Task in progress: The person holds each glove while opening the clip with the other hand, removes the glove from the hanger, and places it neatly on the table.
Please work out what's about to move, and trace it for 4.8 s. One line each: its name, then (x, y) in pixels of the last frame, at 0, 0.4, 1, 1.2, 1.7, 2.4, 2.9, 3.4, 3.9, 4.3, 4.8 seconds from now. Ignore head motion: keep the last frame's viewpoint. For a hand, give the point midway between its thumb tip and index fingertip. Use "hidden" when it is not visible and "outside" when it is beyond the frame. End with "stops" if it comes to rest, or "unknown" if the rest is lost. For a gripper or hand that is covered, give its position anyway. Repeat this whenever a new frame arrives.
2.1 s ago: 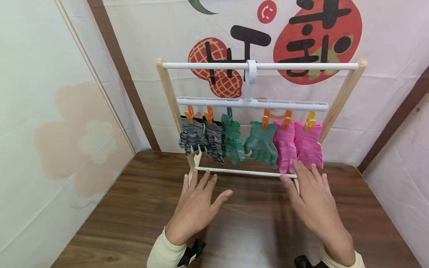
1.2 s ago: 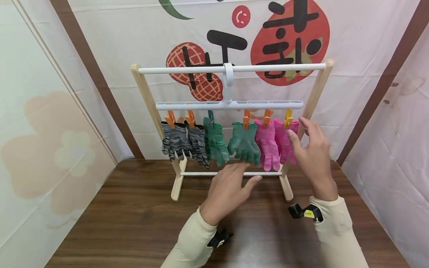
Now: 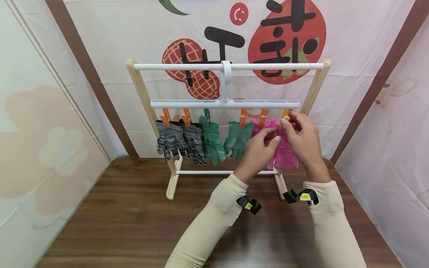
pink knit glove: (286, 149) (283, 143) (287, 144) (287, 145) (274, 159) (224, 191) (197, 216) (176, 227) (173, 229) stops
left hand: (270, 134) (264, 132) (264, 132) (263, 132) (255, 141) (210, 169) (183, 194) (160, 205) (156, 208) stops

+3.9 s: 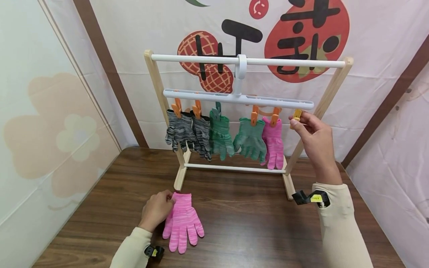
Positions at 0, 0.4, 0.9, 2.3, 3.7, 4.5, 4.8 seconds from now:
pink knit glove: (273, 142) (273, 142) (273, 142) (273, 142) (283, 152) (284, 156) (283, 161)
left hand: (165, 198) (165, 197) (165, 197) (263, 157) (258, 135) (261, 134) (259, 138)
right hand: (284, 116) (284, 117) (283, 119) (274, 121) (271, 115) (269, 112) (270, 111)

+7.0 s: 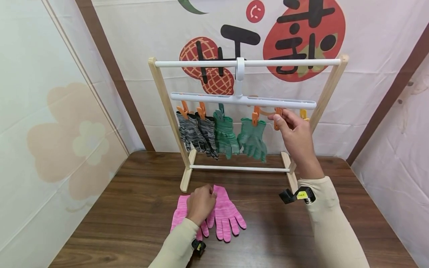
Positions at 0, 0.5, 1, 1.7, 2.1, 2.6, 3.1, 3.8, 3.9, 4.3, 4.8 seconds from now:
pink knit glove: (226, 213) (224, 213) (230, 222) stops
green coated glove: (253, 138) (253, 138) (253, 138) (253, 138) (253, 138) (253, 138) (264, 141) (264, 143) (264, 143) (262, 147) (259, 150)
left hand: (206, 194) (203, 196) (201, 184) (236, 140) (241, 135) (243, 130) (243, 129) (243, 132) (243, 132) (241, 134) (240, 138)
right hand: (264, 113) (265, 114) (266, 114) (265, 119) (266, 121) (264, 123) (258, 121) (253, 108) stops

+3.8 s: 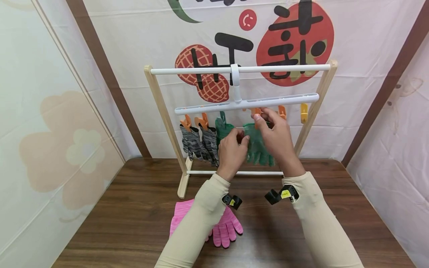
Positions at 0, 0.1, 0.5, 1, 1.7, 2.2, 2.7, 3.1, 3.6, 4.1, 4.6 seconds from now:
green coated glove: (257, 145) (257, 145) (256, 149) (254, 153) (256, 185) (263, 207) (260, 212) (263, 217) (266, 219) stops
left hand: (238, 136) (238, 136) (236, 138) (235, 142) (240, 173) (246, 191) (239, 196) (239, 201) (239, 203) (240, 195) (227, 165)

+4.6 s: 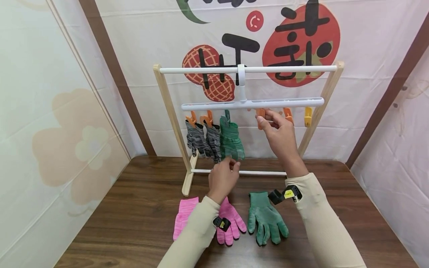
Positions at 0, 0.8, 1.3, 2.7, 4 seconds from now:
green striped knit glove: (231, 139) (231, 139) (236, 135) (232, 138) (234, 151)
left hand: (230, 164) (224, 137) (228, 137) (229, 141) (216, 135)
right hand: (250, 114) (250, 117) (249, 127) (218, 117) (218, 118)

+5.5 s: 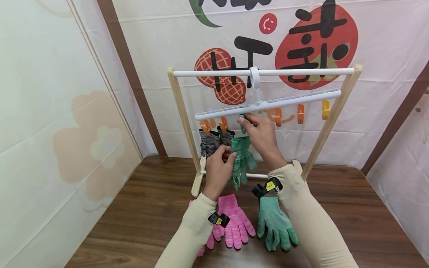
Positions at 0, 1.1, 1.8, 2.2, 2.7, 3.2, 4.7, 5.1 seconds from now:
green striped knit glove: (241, 160) (232, 193) (227, 217) (225, 230) (220, 246) (219, 254) (205, 262) (203, 265)
left hand: (226, 152) (216, 182) (213, 206) (209, 218) (205, 233) (202, 246) (187, 259) (184, 235)

